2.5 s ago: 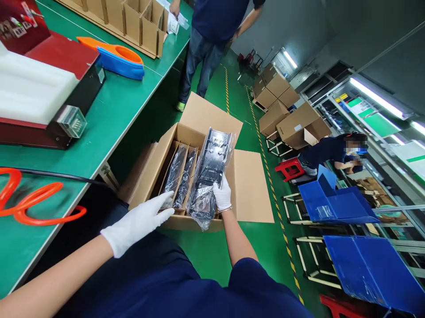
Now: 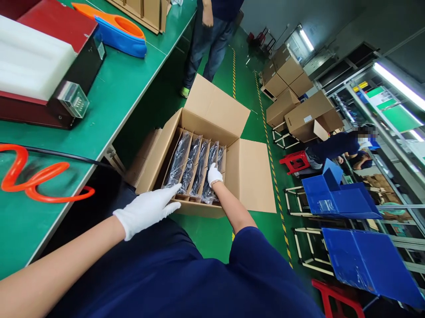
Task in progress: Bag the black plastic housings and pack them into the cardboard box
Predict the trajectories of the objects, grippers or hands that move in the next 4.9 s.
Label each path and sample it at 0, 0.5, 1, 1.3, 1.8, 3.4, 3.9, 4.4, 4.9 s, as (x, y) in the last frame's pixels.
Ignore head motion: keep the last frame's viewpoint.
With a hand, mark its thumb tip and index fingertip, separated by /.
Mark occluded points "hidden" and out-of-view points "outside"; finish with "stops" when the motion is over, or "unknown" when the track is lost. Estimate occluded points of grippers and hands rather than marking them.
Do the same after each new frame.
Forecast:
bagged black plastic housing: (199, 169) (200, 168) (209, 170) (205, 164) (194, 163) (211, 170) (201, 168) (202, 168) hidden
bagged black plastic housing: (189, 167) (189, 167) (189, 167) (189, 167) (189, 167) (189, 167) (189, 167) (192, 169) (200, 171)
left hand: (179, 203)/(180, 187) (177, 204)/(180, 187) (177, 200)/(179, 184) (181, 189)/(176, 171) (182, 189)/(184, 175) (181, 197)/(181, 179) (180, 201)/(181, 184) (178, 202)/(181, 185) (177, 195)/(180, 177)
right hand: (214, 174)/(215, 166) (197, 173)/(202, 164) (218, 171)/(219, 162) (216, 174)/(219, 158) (209, 183)/(210, 164) (218, 170)/(221, 158) (197, 177)/(202, 166) (184, 164)/(186, 158) (210, 164)/(208, 160)

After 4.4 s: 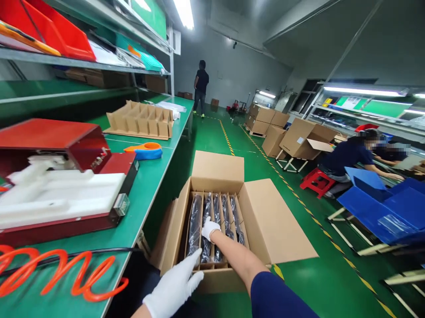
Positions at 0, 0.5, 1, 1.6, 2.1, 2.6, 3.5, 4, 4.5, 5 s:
bagged black plastic housing: (207, 230) (215, 228) (197, 230) (199, 227) (199, 228) (199, 225) (198, 245) (197, 243) (216, 226) (210, 223)
left hand: (200, 273)/(200, 251) (197, 264)/(197, 242) (193, 247)/(190, 225) (194, 249)/(191, 228) (195, 251)/(191, 229) (196, 250)/(192, 228) (194, 243)/(194, 236) (192, 242)/(193, 231) (198, 254)/(199, 244) (198, 259)/(200, 247)
right hand: (200, 227)/(201, 219) (223, 218)/(221, 214) (216, 238)/(211, 217) (219, 243)/(215, 220) (221, 243)/(219, 220) (221, 244)/(216, 220) (213, 232)/(207, 219) (207, 239)/(206, 219) (222, 222)/(222, 211) (210, 218)/(212, 207)

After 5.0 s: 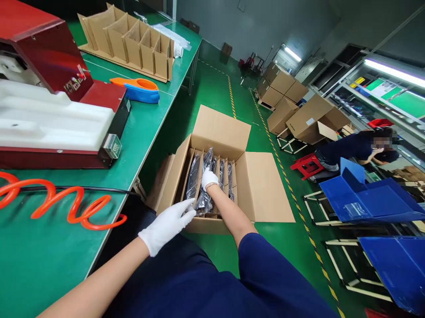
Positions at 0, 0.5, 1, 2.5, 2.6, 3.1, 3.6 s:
bagged black plastic housing: (193, 179) (193, 179) (194, 178) (195, 195) (195, 196) (188, 203) (188, 196)
left hand: (195, 210)/(196, 201) (195, 212)/(197, 203) (193, 213)/(196, 201) (191, 198)/(192, 180) (191, 197)/(192, 181) (186, 190)/(187, 196) (186, 191)/(188, 181)
right hand: (206, 178)/(209, 168) (197, 191)/(199, 184) (189, 191)/(189, 176) (204, 194)/(208, 172) (204, 193)/(206, 172) (211, 187)/(204, 171) (202, 191)/(203, 170)

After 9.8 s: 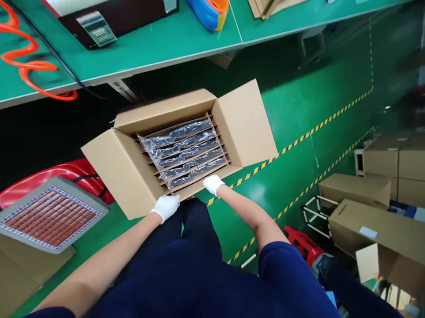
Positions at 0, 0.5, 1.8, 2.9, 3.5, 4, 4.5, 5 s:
open cardboard box with dividers: (182, 152) (178, 166) (171, 165) stops
bagged black plastic housing: (193, 164) (193, 164) (193, 164) (193, 164) (193, 164) (175, 174) (176, 178) (178, 178)
bagged black plastic housing: (188, 155) (188, 155) (188, 155) (173, 165) (175, 168) (177, 171) stops
bagged black plastic housing: (178, 134) (178, 134) (164, 149) (165, 154) stops
left hand: (179, 204)/(178, 200) (167, 196)/(168, 194) (184, 145)/(185, 144) (194, 160)/(196, 159) (195, 158)/(197, 154) (201, 178)/(206, 181) (204, 181)/(205, 178) (205, 174)/(204, 173)
right hand: (211, 184)/(209, 185) (200, 201)/(203, 200) (205, 144)/(202, 147) (200, 142)/(202, 141) (215, 164)/(218, 163) (211, 158)/(215, 155) (213, 158)/(215, 155) (213, 155)/(214, 156)

